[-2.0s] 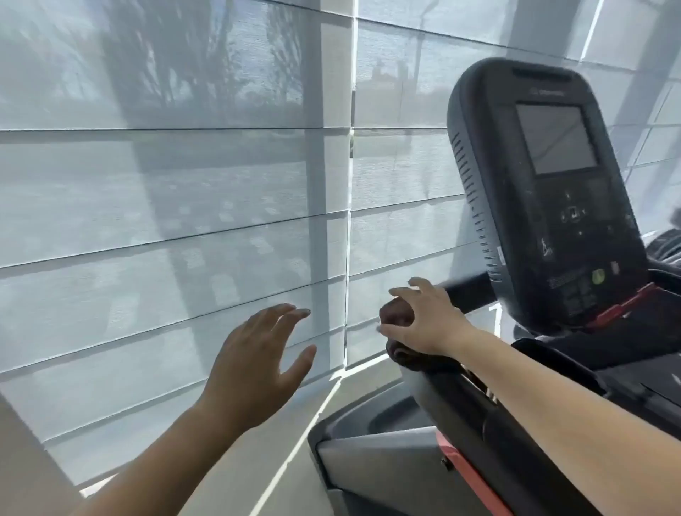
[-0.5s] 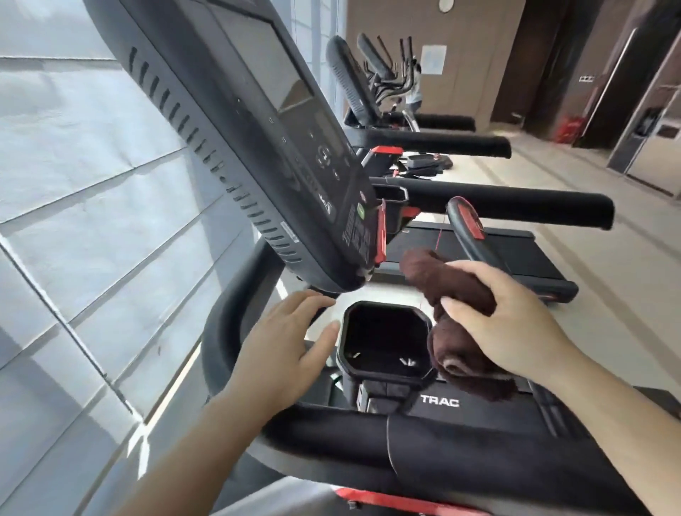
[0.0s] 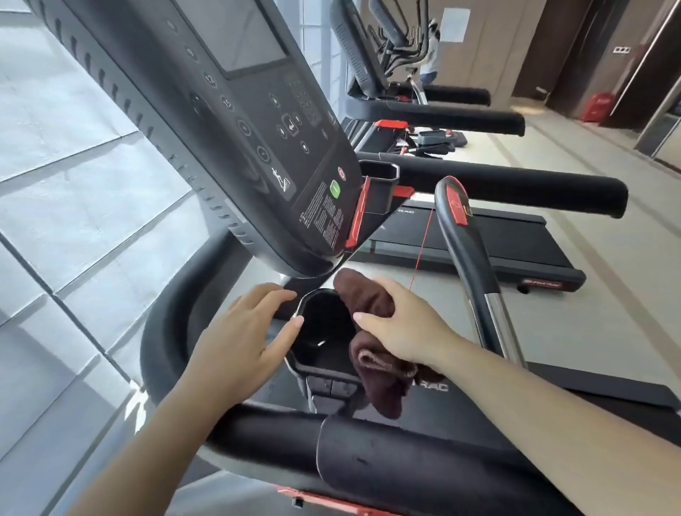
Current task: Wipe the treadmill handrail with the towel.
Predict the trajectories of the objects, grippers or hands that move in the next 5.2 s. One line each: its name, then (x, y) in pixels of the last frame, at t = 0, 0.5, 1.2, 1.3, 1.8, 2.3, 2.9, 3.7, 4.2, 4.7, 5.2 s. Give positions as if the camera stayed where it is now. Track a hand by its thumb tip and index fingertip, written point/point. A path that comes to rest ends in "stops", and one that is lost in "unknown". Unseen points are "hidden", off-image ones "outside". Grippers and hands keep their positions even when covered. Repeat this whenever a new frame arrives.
dark brown towel: (378, 343) (378, 335) (320, 378) (303, 365) (311, 319) (330, 378) (339, 460) (516, 512) (568, 515) outside outside
left hand: (300, 318)/(298, 297) (291, 314)/(289, 298) (223, 312)/(242, 304) (221, 309)/(243, 303) (212, 303)/(232, 293) (221, 309)/(239, 300) (258, 360)/(275, 339) (359, 443)/(365, 423) (358, 446)/(367, 426) (363, 453)/(366, 423) outside/(564, 471)
right hand: (356, 312)/(360, 284) (358, 302)/(347, 280) (307, 377)/(289, 338) (285, 369)/(276, 326) (292, 303)/(287, 269) (327, 377)/(310, 332) (317, 475)/(315, 388) outside/(470, 458) outside/(515, 451) outside/(531, 464) outside

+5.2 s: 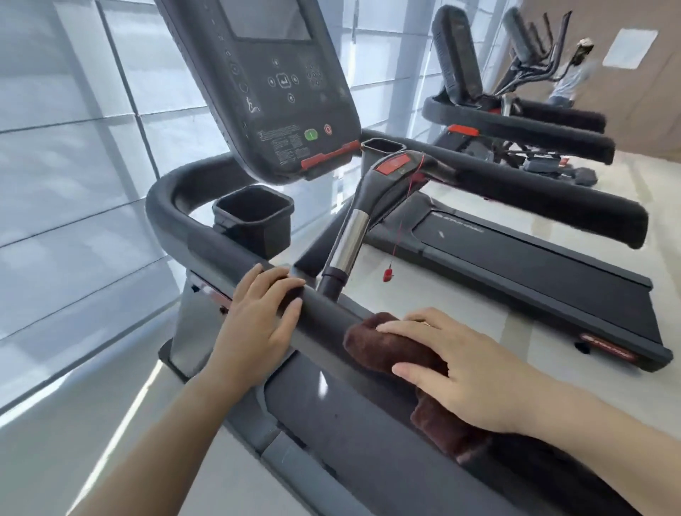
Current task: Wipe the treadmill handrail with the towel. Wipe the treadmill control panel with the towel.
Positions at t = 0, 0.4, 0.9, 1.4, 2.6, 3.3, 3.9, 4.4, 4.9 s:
dark brown towel: (410, 367) (502, 425) outside outside (469, 342) (361, 222) (355, 219) (363, 197) (363, 207)
left hand: (298, 298)/(303, 281) (333, 319)/(334, 297) (466, 415)/(450, 365) (541, 484)/(507, 412) (444, 377)/(401, 344) (348, 301)/(296, 302) (330, 292)/(283, 294) (316, 275)/(270, 271) (292, 268)/(265, 258)
right hand: (389, 364)/(370, 326) (479, 430)/(441, 387) outside/(567, 478) outside (460, 318)/(431, 302) (352, 235)/(330, 220) (351, 253)/(335, 240) (343, 211)/(328, 204) (352, 230)/(329, 223)

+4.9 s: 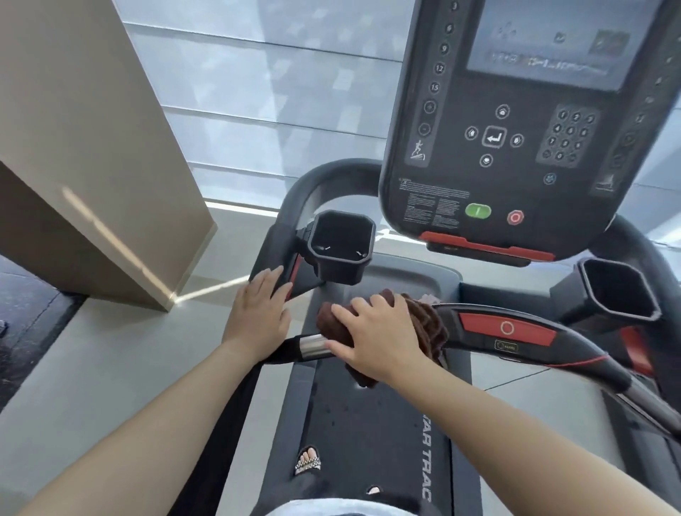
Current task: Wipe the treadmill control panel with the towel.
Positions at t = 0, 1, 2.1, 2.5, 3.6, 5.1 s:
dark brown towel: (385, 332) (431, 324) (525, 337) (525, 337) (620, 378) (656, 403)
left hand: (283, 311)/(285, 285) (364, 306)/(370, 300) (443, 301)/(436, 311) (443, 302)/(434, 312) (533, 307)/(506, 324) (605, 339)/(570, 345)
right hand: (328, 339)/(344, 311) (399, 302)/(406, 297) (484, 313)/(497, 286) (506, 298)/(507, 299) (628, 358)/(620, 349) (650, 386)/(644, 371)

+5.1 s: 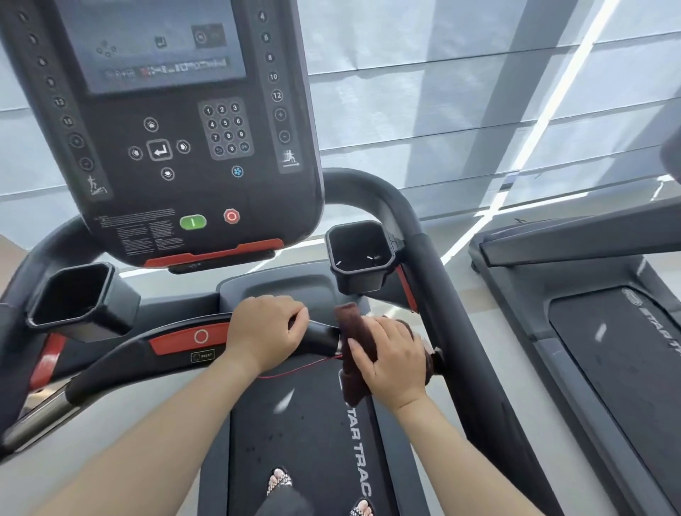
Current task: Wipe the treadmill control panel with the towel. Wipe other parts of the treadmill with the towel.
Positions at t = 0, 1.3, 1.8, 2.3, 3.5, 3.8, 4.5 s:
dark brown towel: (367, 351) (367, 245) (360, 243) (358, 239) (353, 241) (358, 240) (359, 235)
left hand: (300, 310)/(293, 324) (295, 227)/(302, 196) (274, 222)/(277, 191) stops
right hand: (353, 338)/(360, 323) (365, 224)/(363, 207) (356, 220)/(350, 206) (355, 216)/(349, 207) (346, 215)/(346, 207) (354, 211)/(351, 202) (346, 217)/(345, 210)

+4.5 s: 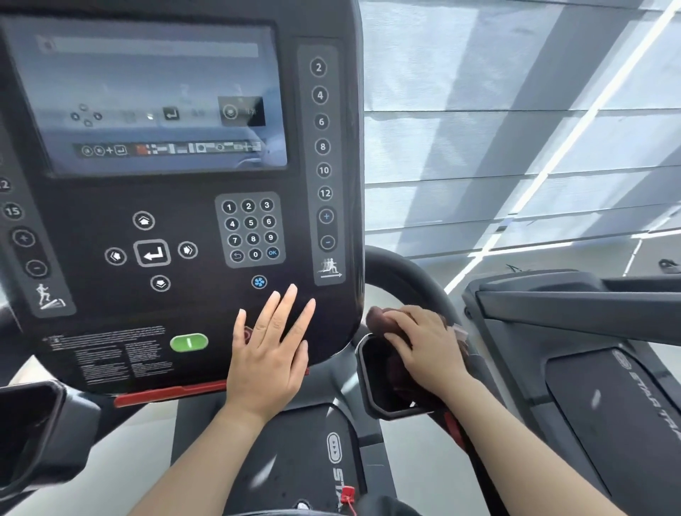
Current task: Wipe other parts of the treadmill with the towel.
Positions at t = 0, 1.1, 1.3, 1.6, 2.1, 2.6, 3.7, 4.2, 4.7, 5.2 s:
dark brown towel: (402, 355) (421, 411) (478, 417) (484, 439) (515, 494) outside outside outside outside outside
left hand: (301, 342)/(308, 299) (310, 355)/(315, 305) (369, 399)/(369, 340) (428, 489)/(425, 446) (422, 507)/outside outside outside outside outside outside
right hand: (388, 331)/(383, 316) (428, 404)/(422, 374) (496, 398)/(495, 368) (474, 410)/(478, 377) (523, 465)/(522, 427) outside/(523, 483) outside outside outside outside

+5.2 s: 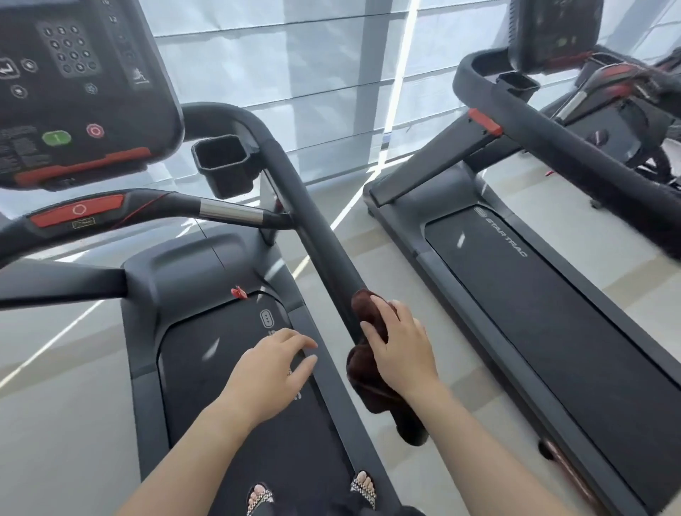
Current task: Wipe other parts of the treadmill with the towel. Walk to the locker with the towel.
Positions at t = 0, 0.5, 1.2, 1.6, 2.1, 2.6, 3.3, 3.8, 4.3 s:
dark brown towel: (372, 353) (402, 382) (350, 296) (324, 258) (344, 293) (349, 302) outside outside hidden
left hand: (313, 353)/(319, 343) (333, 358)/(335, 351) (266, 311)/(273, 307) (222, 255)/(231, 254) (284, 251)/(295, 252) (300, 271)/(311, 272) outside unknown
right hand: (366, 321)/(373, 295) (367, 366)/(368, 341) (322, 296)/(317, 262) (298, 258)/(304, 235) (346, 265)/(358, 246) (325, 302)/(360, 259) outside unknown

